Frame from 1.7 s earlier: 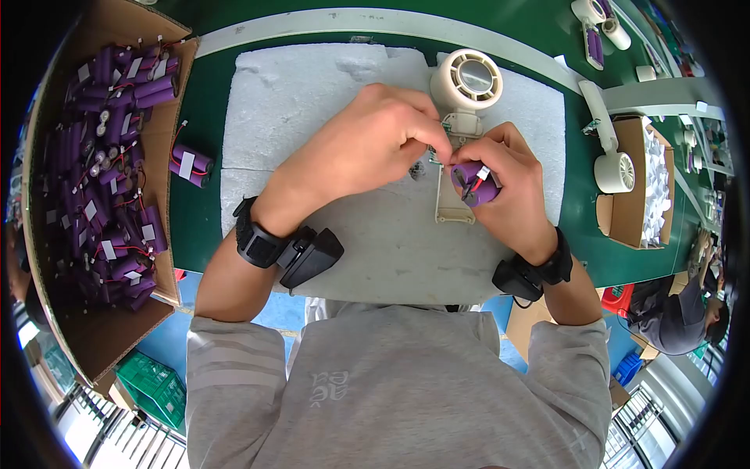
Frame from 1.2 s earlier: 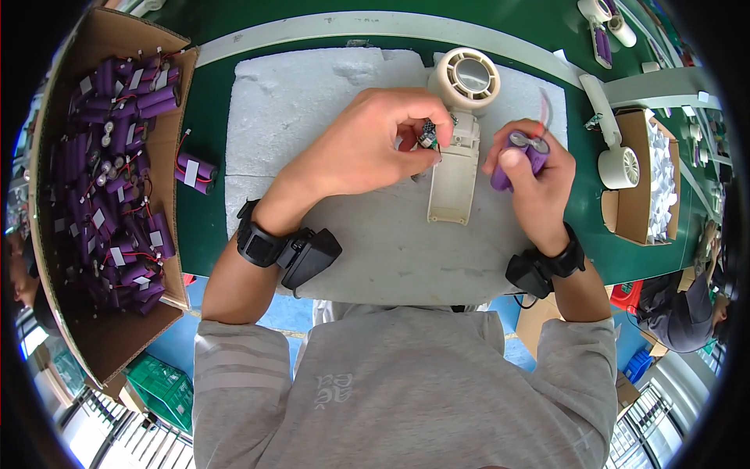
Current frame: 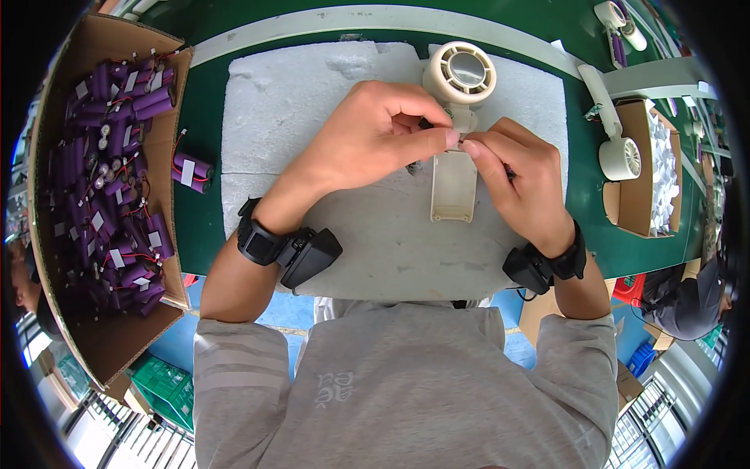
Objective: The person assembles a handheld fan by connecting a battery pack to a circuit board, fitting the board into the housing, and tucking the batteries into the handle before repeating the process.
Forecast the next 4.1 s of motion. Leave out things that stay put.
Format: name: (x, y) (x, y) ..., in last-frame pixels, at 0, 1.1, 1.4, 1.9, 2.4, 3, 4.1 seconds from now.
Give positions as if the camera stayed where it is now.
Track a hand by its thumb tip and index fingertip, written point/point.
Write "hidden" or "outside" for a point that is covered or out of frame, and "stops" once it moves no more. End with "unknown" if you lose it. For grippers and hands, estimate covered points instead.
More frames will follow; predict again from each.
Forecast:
cream handheld fan housing: (458, 117) (458, 117) (458, 117) (458, 117) (458, 134) (460, 130) (462, 115)
purple battery pack: (510, 171) (494, 173) (498, 175) (499, 166) (498, 160) (502, 167) (509, 145)
small green circuit board: (429, 124) (441, 127) (440, 129) (458, 129) (464, 134) (463, 130) (466, 119)
left hand: (455, 142)/(449, 137) (427, 152)/(446, 120) (428, 157)/(448, 126) (431, 137)/(459, 107) (432, 143)/(452, 127) (441, 159)/(451, 121) (447, 139)/(458, 114)
right hand: (471, 147)/(468, 141) (454, 157)/(452, 150) (459, 156)/(460, 155) (458, 140)/(466, 114) (457, 145)/(461, 110) (468, 142)/(472, 120) (469, 129)/(474, 115)

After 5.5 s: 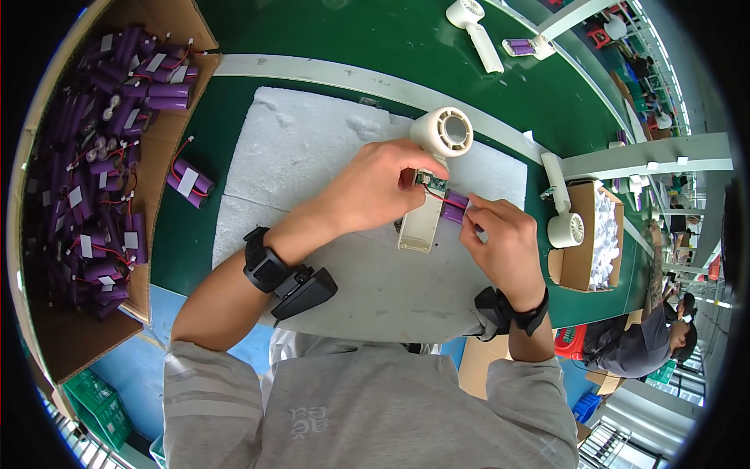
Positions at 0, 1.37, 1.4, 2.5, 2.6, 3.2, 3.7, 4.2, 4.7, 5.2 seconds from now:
cream handheld fan housing: (432, 174) (429, 181) (429, 178) (445, 164) (446, 163) (454, 160) (456, 159) (468, 158) (457, 162) (440, 168)
purple battery pack: (457, 209) (457, 212) (459, 211) (465, 204) (462, 204) (473, 198) (466, 197) (483, 235) (463, 231) (428, 227)
right hand: (471, 219)/(472, 213) (470, 219)/(476, 217) (471, 218)/(476, 216) (479, 217)/(483, 216) (477, 216)/(482, 217) (584, 189)/(580, 187) (457, 201)/(460, 167) (496, 273)/(461, 190) (470, 274)/(457, 195) (425, 263)/(430, 208)

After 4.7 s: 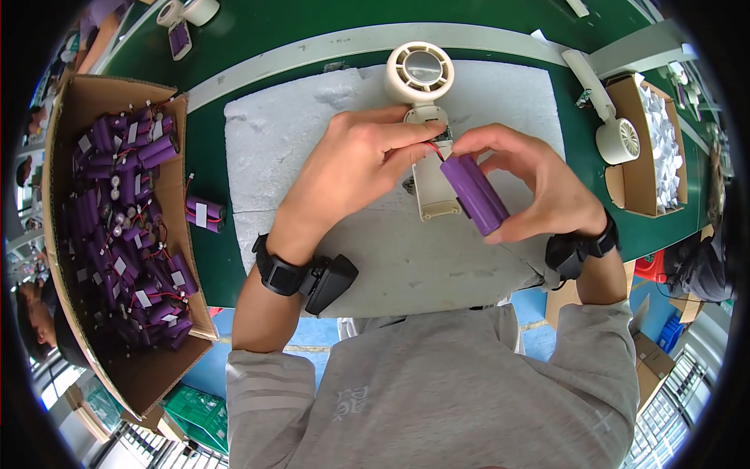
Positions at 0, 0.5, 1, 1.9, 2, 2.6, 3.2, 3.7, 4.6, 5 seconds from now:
cream handheld fan housing: (427, 123) (451, 117) (471, 110) (464, 117) (474, 96) (527, 35) outside stops
purple battery pack: (473, 193) (450, 189) (467, 182) (459, 176) (467, 149) hidden hidden outside stops
small green circuit board: (436, 132) (429, 149) (426, 148) (422, 146) (434, 117) hidden hidden hidden hidden hidden
purple battery pack: (204, 213) (204, 213) (204, 213) (204, 213) (204, 213) (204, 213) (204, 213) (204, 213) (216, 217) (192, 197)
cream handheld fan housing: outside outside outside outside outside outside outside (511, 26) (664, 256) (431, 168)
cream handheld fan housing: outside outside outside outside outside outside outside outside (591, 132) (591, 132)
small green circuit board: hidden hidden hidden hidden hidden hidden hidden hidden (648, 238) (417, 195)
left hand: (423, 148)/(437, 125) (406, 154)/(437, 130) (422, 169)/(438, 140) (422, 185)/(437, 133) (424, 170)/(434, 120) (406, 138)/(412, 115) (411, 119)/(418, 103) (403, 127)/(412, 110) (203, 247)/(216, 205) (207, 220)/(184, 175)
right hand: (492, 242)/(457, 152) (449, 231)/(429, 176) (453, 220)/(442, 183) (436, 221)/(425, 162) (436, 194)/(433, 131) outside outside (490, 1)/(510, 8) (663, 239)/(657, 216) (484, 198)/(451, 195)

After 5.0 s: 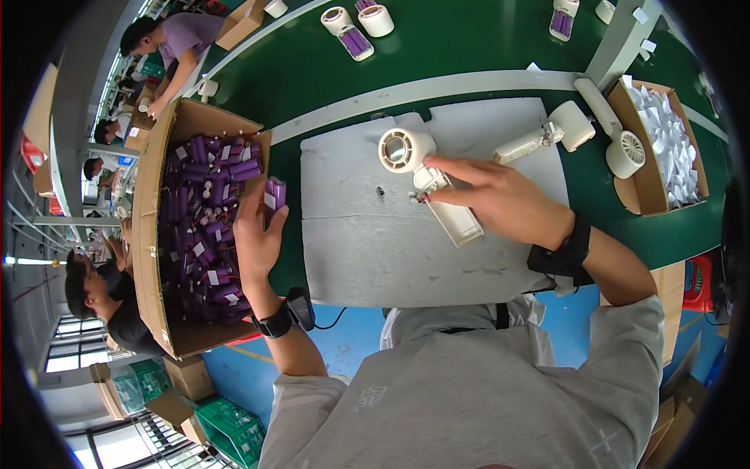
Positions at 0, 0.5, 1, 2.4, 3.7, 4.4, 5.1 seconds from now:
purple battery pack: (273, 202) (468, 190) (493, 153) (538, 168) (509, 156) (489, 177) (481, 181)
cream handheld fan housing: (427, 178) (436, 168) (433, 154) (446, 155) stops
small green circuit board: (418, 197) (416, 180) (414, 163) (412, 175) (424, 165) (418, 166) (417, 164)
left hand: (283, 215)/(271, 182) (468, 209)/(474, 166) (436, 183)/(426, 149) (424, 183)/(434, 172) (434, 179)/(433, 169) (435, 175)/(436, 165) (429, 179)/(434, 162)
right hand: (471, 200)/(439, 195) (468, 189)/(456, 159) (496, 156)/(504, 145) (521, 173)/(528, 158) (464, 159)/(472, 150) (453, 169)/(448, 160) (443, 175)/(441, 165)

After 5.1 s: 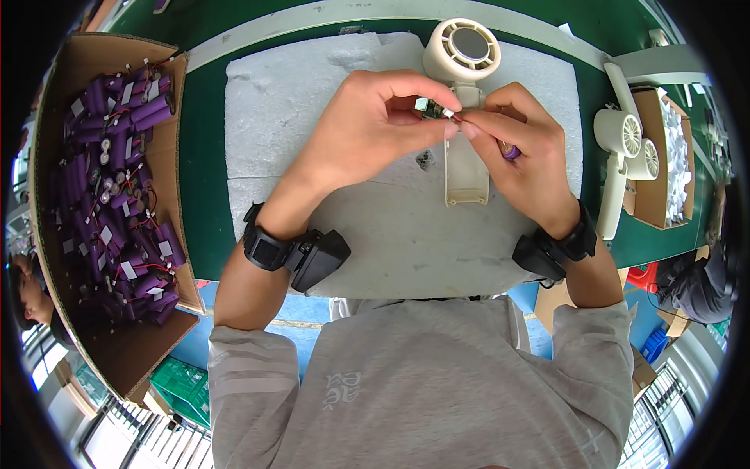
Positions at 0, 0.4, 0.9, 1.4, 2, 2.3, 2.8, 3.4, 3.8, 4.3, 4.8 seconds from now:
purple battery pack: (510, 149) (508, 153) (516, 150) (513, 147) (510, 147) (504, 140) (510, 134) (519, 142) stops
small green circuit board: (432, 109) (444, 102) (445, 101) (440, 95) (464, 108) (469, 112) (477, 105) (476, 112) stops
left hand: (446, 134)/(456, 110) (439, 130)/(452, 91) (438, 128)/(444, 87) (446, 125)/(443, 87) (448, 129)/(472, 90) (434, 128)/(460, 97) (444, 118)/(465, 98) (444, 122)/(461, 100) (448, 129)/(471, 101) (447, 126)/(470, 99) (444, 122)/(477, 105)
right hand: (465, 131)/(464, 116) (465, 138)/(465, 126) (473, 129)/(471, 116) (472, 124)/(467, 109) (471, 131)/(478, 111) (468, 125)/(479, 98) (475, 123)/(480, 84) (482, 129)/(488, 100) (482, 128)/(489, 105) (480, 123)/(487, 97) (481, 122)/(492, 103)

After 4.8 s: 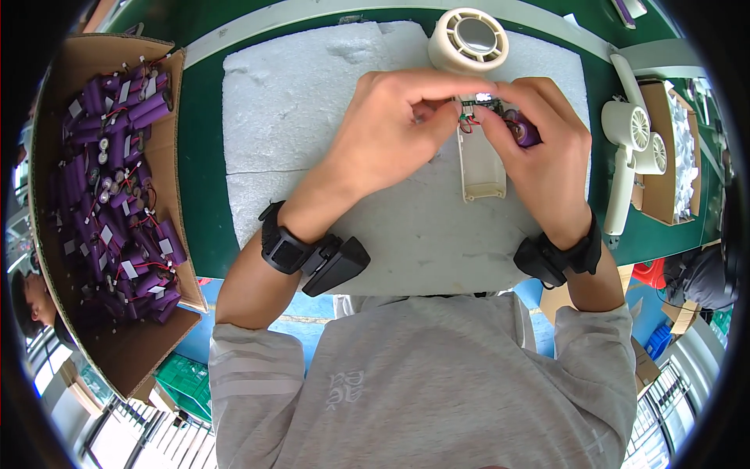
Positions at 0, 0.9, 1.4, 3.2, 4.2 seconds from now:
purple battery pack: (523, 128) (508, 132) (509, 138) (507, 131) (500, 124)
cream handheld fan housing: (475, 96) (464, 91) (468, 95) (460, 89) hidden
small green circuit board: (478, 103) (461, 101) (464, 107) (460, 100) hidden
right hand: (484, 112)/(494, 93) (524, 144)/(528, 128) (531, 149)/(530, 138) (535, 141)/(536, 133) (533, 127)/(536, 117)

